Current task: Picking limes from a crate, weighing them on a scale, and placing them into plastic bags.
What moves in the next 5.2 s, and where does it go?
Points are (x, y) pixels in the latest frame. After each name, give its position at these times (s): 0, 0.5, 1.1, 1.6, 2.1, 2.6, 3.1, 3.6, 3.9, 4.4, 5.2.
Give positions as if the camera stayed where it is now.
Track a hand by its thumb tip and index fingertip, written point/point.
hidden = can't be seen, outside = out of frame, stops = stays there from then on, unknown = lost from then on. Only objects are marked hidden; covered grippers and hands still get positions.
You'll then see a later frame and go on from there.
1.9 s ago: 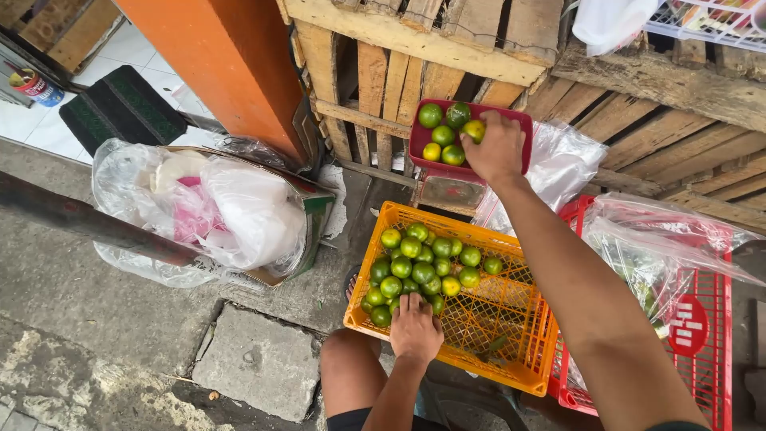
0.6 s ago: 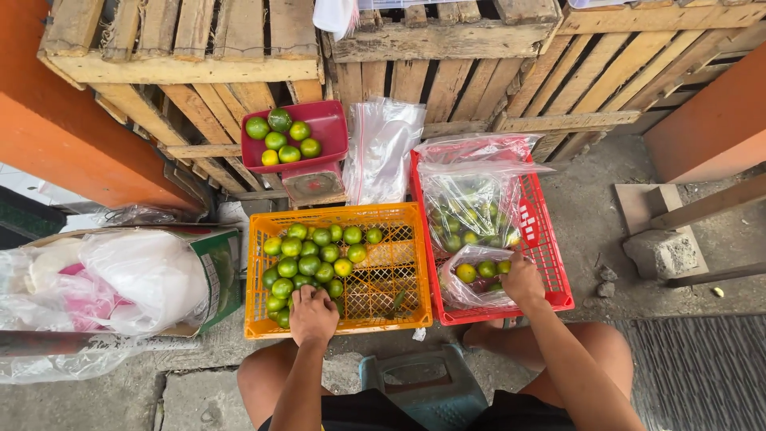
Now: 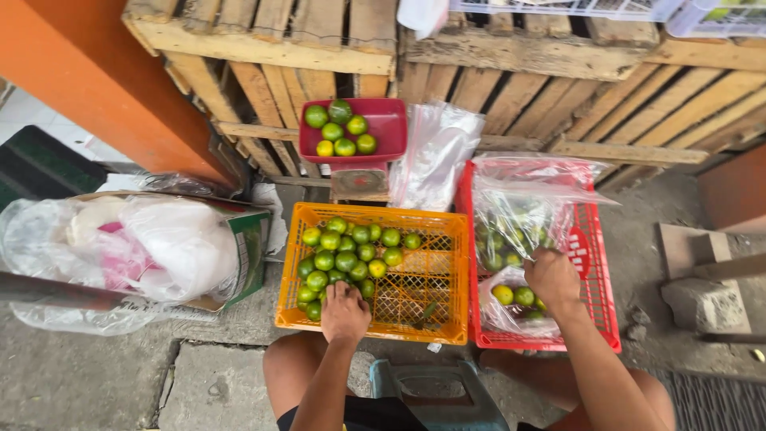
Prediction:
green lime: (366, 144) (366, 144) (366, 131) (518, 260) (526, 295) hidden hidden hidden hidden hidden hidden
green lime: (345, 147) (345, 147) (345, 147) (345, 147) (345, 147) (345, 147) (345, 147) (343, 144) (349, 129) (499, 229) (506, 305)
right hand: (528, 264)/(533, 263) (376, 149)/(385, 139) (355, 138)/(371, 122) (518, 263)/(524, 252) (516, 318)/(523, 302) (525, 312)/(532, 304) (406, 181)/(413, 171) (328, 148)/(353, 142) (334, 137)/(353, 124) (490, 239)/(499, 218) (502, 319)/(505, 303)

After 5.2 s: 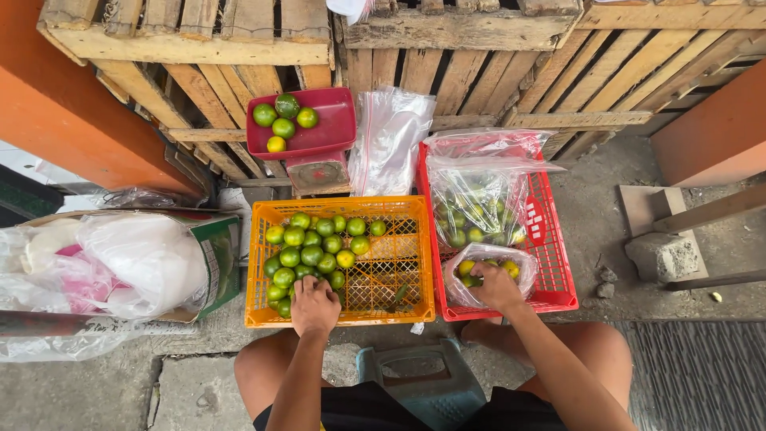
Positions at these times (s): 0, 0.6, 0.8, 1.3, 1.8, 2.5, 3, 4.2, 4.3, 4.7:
dark green lime: (287, 107) (287, 107) (287, 107) (287, 107) (283, 106) (499, 245) (481, 276) (461, 280) (460, 282) (454, 284)
right hand: (470, 293)/(473, 277) (473, 249)/(478, 253) (419, 207)/(424, 204) (292, 124)/(287, 97) (293, 117)/(272, 92) (489, 255)/(509, 228) (477, 289)/(483, 266) (460, 291)/(464, 274) (462, 296)/(462, 278) (452, 294)/(458, 275)

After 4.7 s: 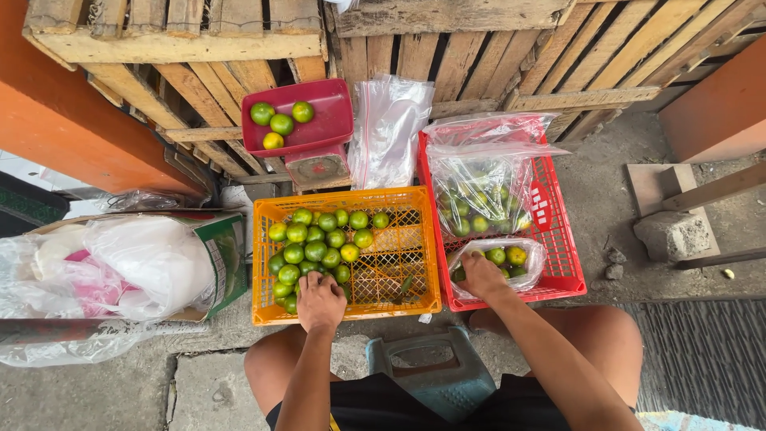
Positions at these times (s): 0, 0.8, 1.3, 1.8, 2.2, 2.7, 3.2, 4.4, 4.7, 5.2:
yellow-green lime: (303, 111) (303, 111) (303, 111) (303, 111) (303, 111) (303, 111) (301, 111) (512, 251) hidden hidden
right hand: (458, 285)/(463, 265) (460, 269)/(458, 266) (526, 267)/(530, 242) (534, 256)/(535, 238) (487, 210)/(485, 194) (332, 132)/(325, 114) (300, 122)/(289, 103) (506, 274)/(502, 259) (483, 253)/(485, 238) (325, 146)/(315, 129)

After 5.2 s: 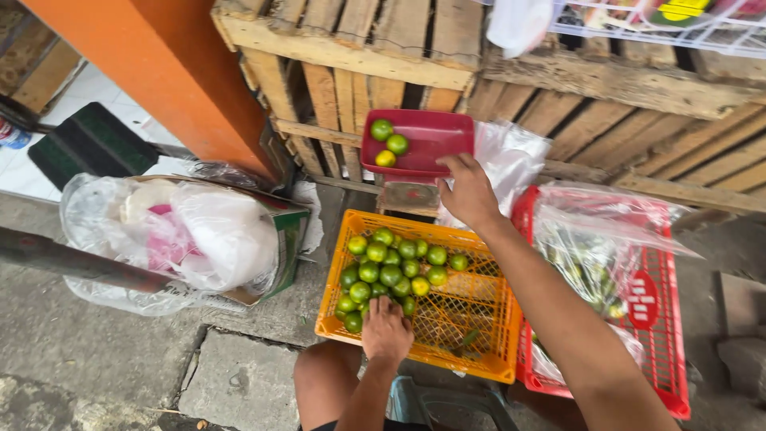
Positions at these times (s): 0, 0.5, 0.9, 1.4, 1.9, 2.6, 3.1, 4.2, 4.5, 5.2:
green lime: (396, 144) (395, 146) (495, 189) (581, 338) (556, 344) hidden hidden hidden hidden hidden
small yellow lime: (385, 158) (385, 158) (385, 158) (385, 158) (385, 158) (385, 158) (426, 150) (538, 340) hidden hidden
large green lime: (382, 129) (382, 129) (382, 129) (382, 129) (382, 129) (382, 129) (382, 129) (382, 129) (382, 129) (398, 144)
right hand: (441, 181)/(437, 162) (397, 159)/(383, 139) (490, 199)/(491, 177) (574, 351)/(585, 329) (570, 359)/(556, 336) (416, 169)/(430, 153) (417, 156)/(424, 147) (534, 349)/(538, 336) (541, 283)/(542, 275) (395, 159)/(395, 133)

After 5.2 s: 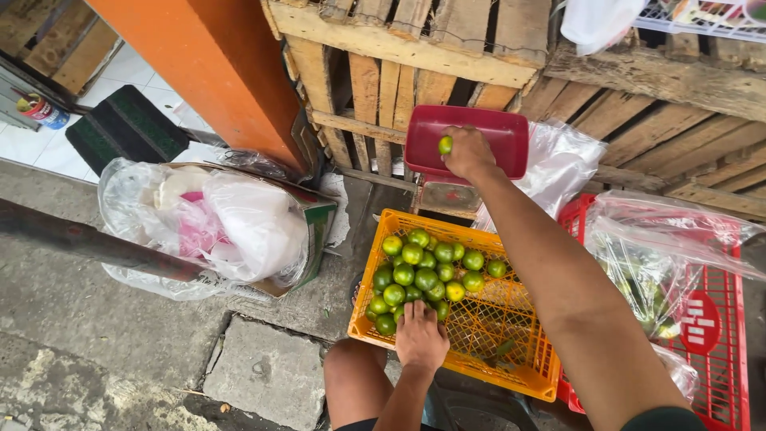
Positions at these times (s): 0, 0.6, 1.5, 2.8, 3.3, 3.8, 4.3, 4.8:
clear plastic bag with rolled rim: (664, 374) (664, 374) (664, 374) (670, 392) (667, 387) (667, 392) (663, 379) (676, 402)
large green lime: (446, 145) (660, 312) (636, 360) hidden hidden hidden hidden hidden
left hand: (440, 324)/(430, 321) (436, 329)/(430, 327) (433, 329)/(430, 331) (585, 360)/(592, 330) (605, 374)/(603, 348) (604, 382)/(589, 366) (589, 344)/(585, 339) (616, 367)/(623, 362)
right hand: (441, 160)/(442, 132) (655, 318)/(675, 305) (633, 373)/(645, 352) (697, 381)/(696, 374) (695, 378)/(693, 370) (709, 387)/(713, 363) (731, 378)/(733, 362) (707, 394)/(715, 396)

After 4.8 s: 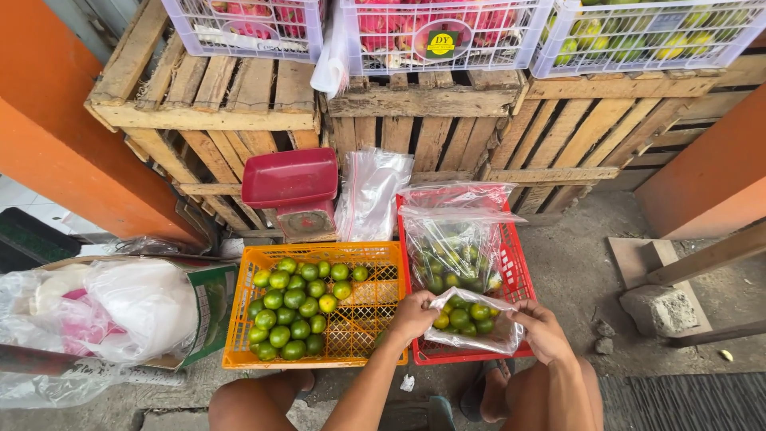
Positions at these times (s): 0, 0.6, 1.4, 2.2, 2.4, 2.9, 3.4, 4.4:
left hand: (436, 313)/(442, 308) (430, 315)/(434, 311) (410, 314)/(409, 309) (410, 312)/(409, 309) (409, 313)/(410, 310) (410, 306)/(412, 304) (416, 307)/(414, 303) (408, 294)/(399, 299)
right hand: (508, 313)/(512, 312) (513, 307)/(512, 302) (535, 303)/(532, 298) (515, 318)/(508, 311) (499, 322)/(497, 322) (538, 306)/(544, 318) (556, 318)/(557, 310) (549, 312)/(553, 295)

